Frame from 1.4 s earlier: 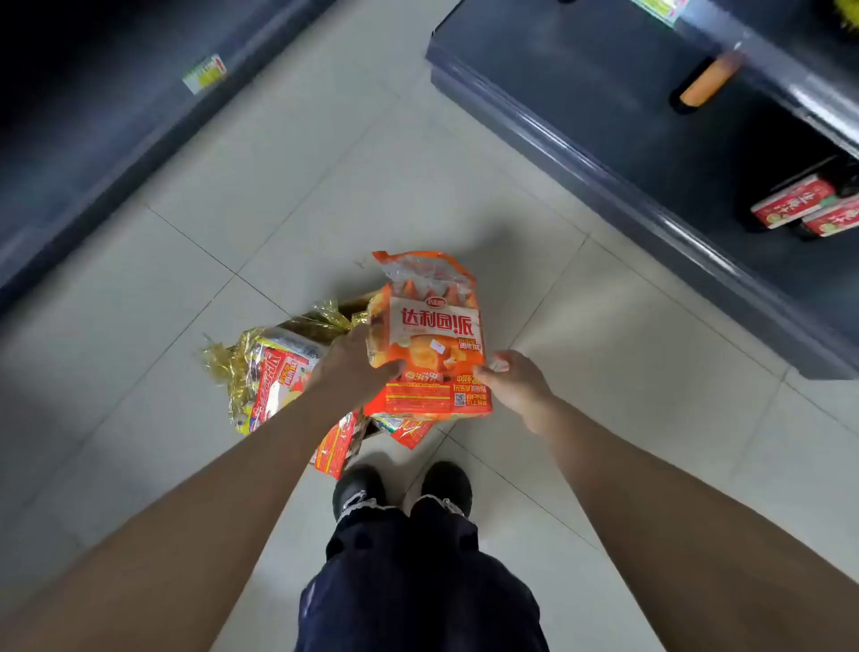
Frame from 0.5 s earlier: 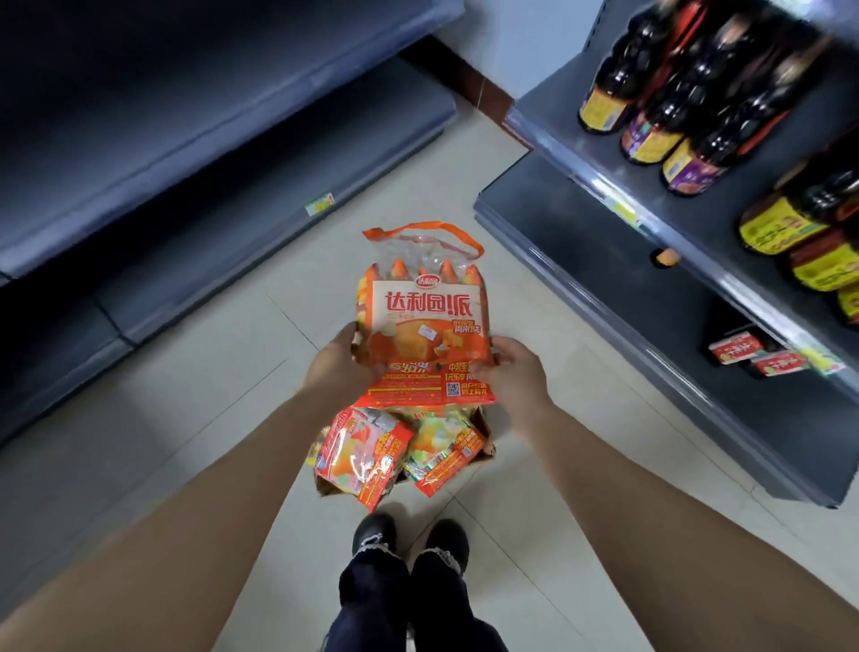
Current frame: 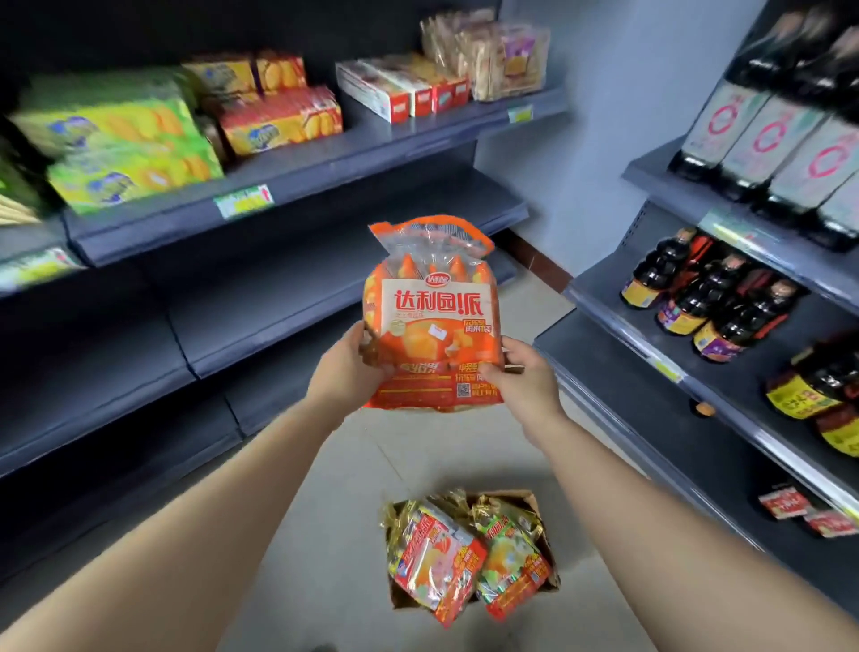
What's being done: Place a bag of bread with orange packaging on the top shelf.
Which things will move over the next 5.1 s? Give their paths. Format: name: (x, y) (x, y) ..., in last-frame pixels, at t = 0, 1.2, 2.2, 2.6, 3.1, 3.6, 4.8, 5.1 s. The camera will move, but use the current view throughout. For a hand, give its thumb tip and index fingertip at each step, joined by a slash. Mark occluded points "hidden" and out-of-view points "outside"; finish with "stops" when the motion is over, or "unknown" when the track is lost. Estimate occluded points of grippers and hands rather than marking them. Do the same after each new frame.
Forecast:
orange bread bag: (434, 323) outside outside outside outside outside outside outside
left hand: (392, 363)/(374, 325) outside outside outside outside outside outside outside
right hand: (479, 359)/(489, 339) outside outside outside outside outside outside outside

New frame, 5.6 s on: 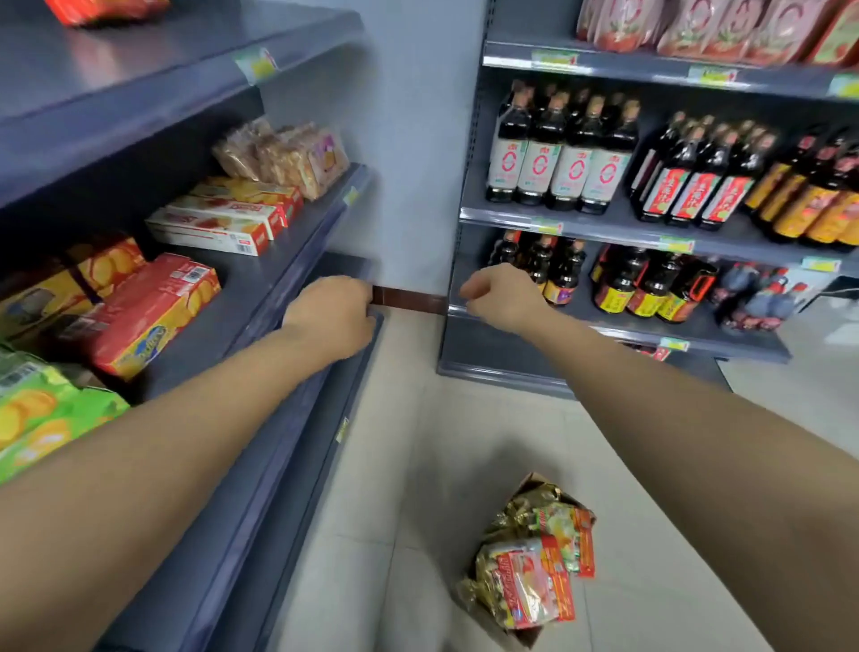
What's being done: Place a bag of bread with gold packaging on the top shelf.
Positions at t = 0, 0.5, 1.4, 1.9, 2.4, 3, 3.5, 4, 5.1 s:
gold-topped bread bag with pink label: (521, 582) (521, 582) (526, 579) (521, 571) (528, 484) (486, 340) (420, 193) (348, 7) outside
left hand: (369, 312)/(360, 306) (508, 461)/(501, 450) (516, 608)/(513, 598) (503, 573)/(497, 561) (491, 470)/(491, 453) (470, 351)/(438, 347) (395, 201)/(368, 176) (304, 1)/outside outside
right hand: (473, 306)/(458, 298) (595, 463)/(577, 456) (546, 574)/(556, 562) (542, 553)/(553, 551) (558, 483)/(562, 481) (531, 351)/(534, 339) (468, 224)/(471, 210) (405, 51)/(409, 36) outside

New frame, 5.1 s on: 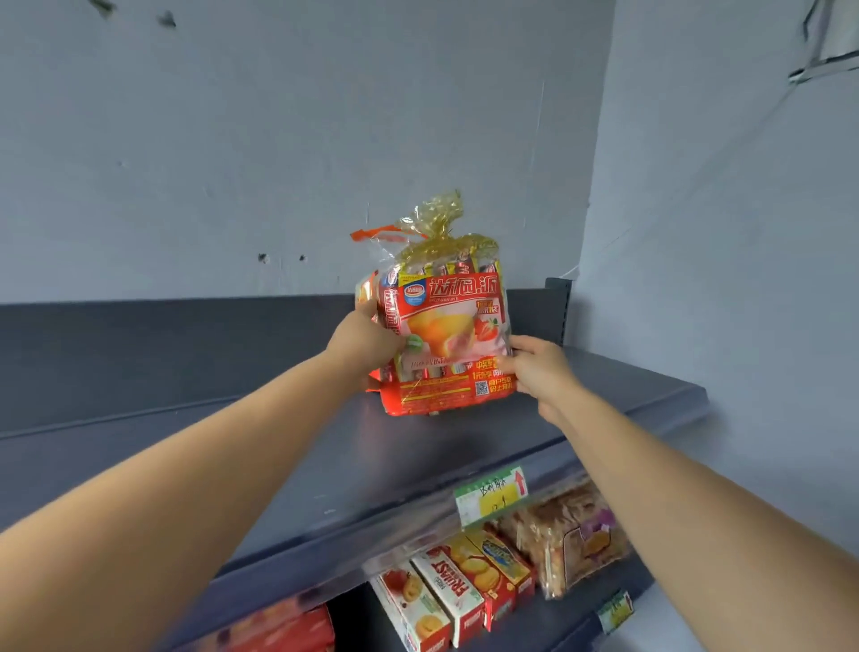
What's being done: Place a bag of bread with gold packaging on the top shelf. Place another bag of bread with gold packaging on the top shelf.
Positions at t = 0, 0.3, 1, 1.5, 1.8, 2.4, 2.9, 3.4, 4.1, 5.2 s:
gold-topped bread bag with pink label: (446, 324) (443, 338) (434, 335) (438, 335) (432, 339) stops
left hand: (415, 336)/(397, 304) (424, 353)/(389, 318) (414, 361)/(392, 344) (418, 385)/(402, 381) (426, 391)/(422, 396) (588, 518)/(590, 514) outside outside unknown
right hand: (500, 364)/(489, 349) (494, 369)/(486, 359) (482, 376)/(480, 354) (490, 379)/(495, 357) (507, 389)/(503, 382) (675, 521)/(653, 506) outside unknown

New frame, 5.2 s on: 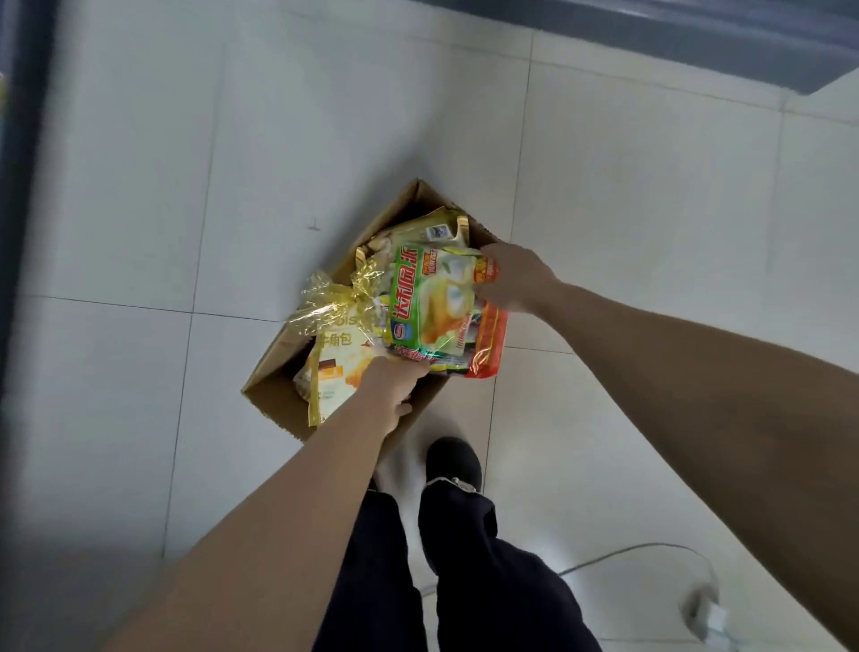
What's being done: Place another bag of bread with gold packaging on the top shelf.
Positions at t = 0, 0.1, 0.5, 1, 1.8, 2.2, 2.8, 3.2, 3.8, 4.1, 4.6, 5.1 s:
gold-topped bread bag with green label: (438, 308) (438, 307) (409, 329) (96, 236) hidden hidden hidden hidden hidden hidden hidden hidden
left hand: (430, 364)/(414, 368) (438, 362)/(423, 363) (396, 372)/(363, 355) (7, 369)/outside unknown
right hand: (471, 284)/(476, 264) (460, 281)/(475, 260) (464, 309)/(481, 308) (268, 195)/(321, 183) unknown

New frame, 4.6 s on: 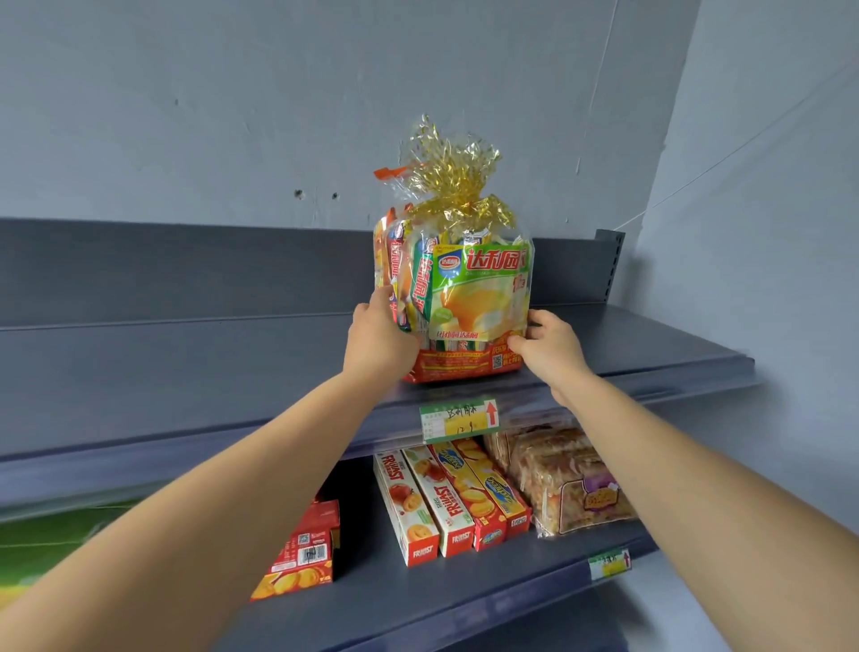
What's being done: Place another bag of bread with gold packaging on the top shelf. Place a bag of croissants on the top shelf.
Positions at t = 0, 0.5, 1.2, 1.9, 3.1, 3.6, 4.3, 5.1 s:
left hand: (417, 329)/(396, 286) (419, 334)/(396, 296) (451, 358)/(455, 346) (440, 546)/(464, 520) unknown
right hand: (509, 338)/(514, 315) (502, 340)/(516, 318) (527, 361)/(530, 343) (588, 606)/(587, 570) unknown

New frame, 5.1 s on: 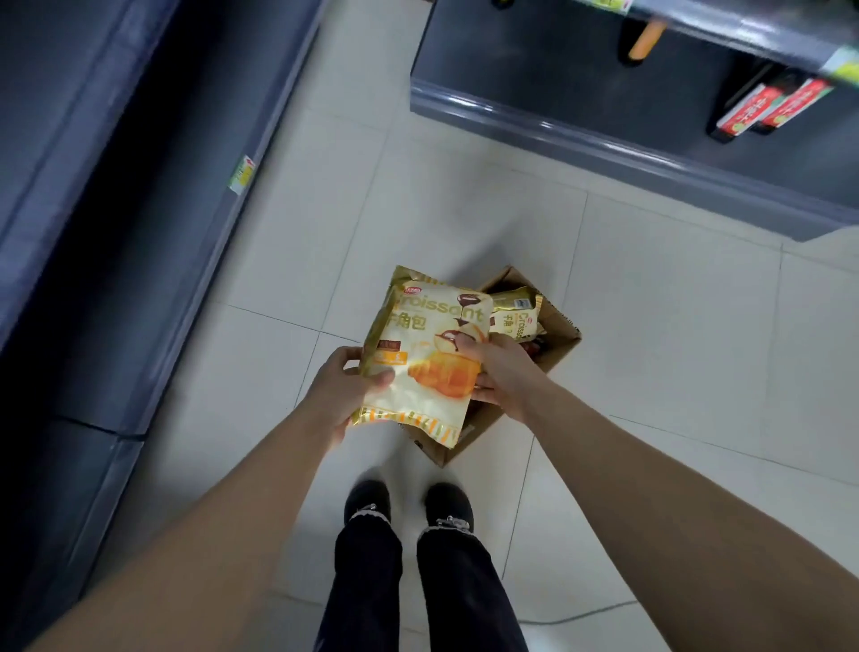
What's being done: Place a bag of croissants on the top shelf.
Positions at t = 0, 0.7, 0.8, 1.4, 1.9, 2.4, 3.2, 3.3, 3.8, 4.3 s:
cream and gold croissant bag: (424, 355) (173, 175) (34, 104) hidden hidden hidden hidden hidden hidden hidden
left hand: (394, 381)/(377, 357) outside outside unknown
right hand: (449, 338)/(467, 336) (151, 22)/outside outside unknown

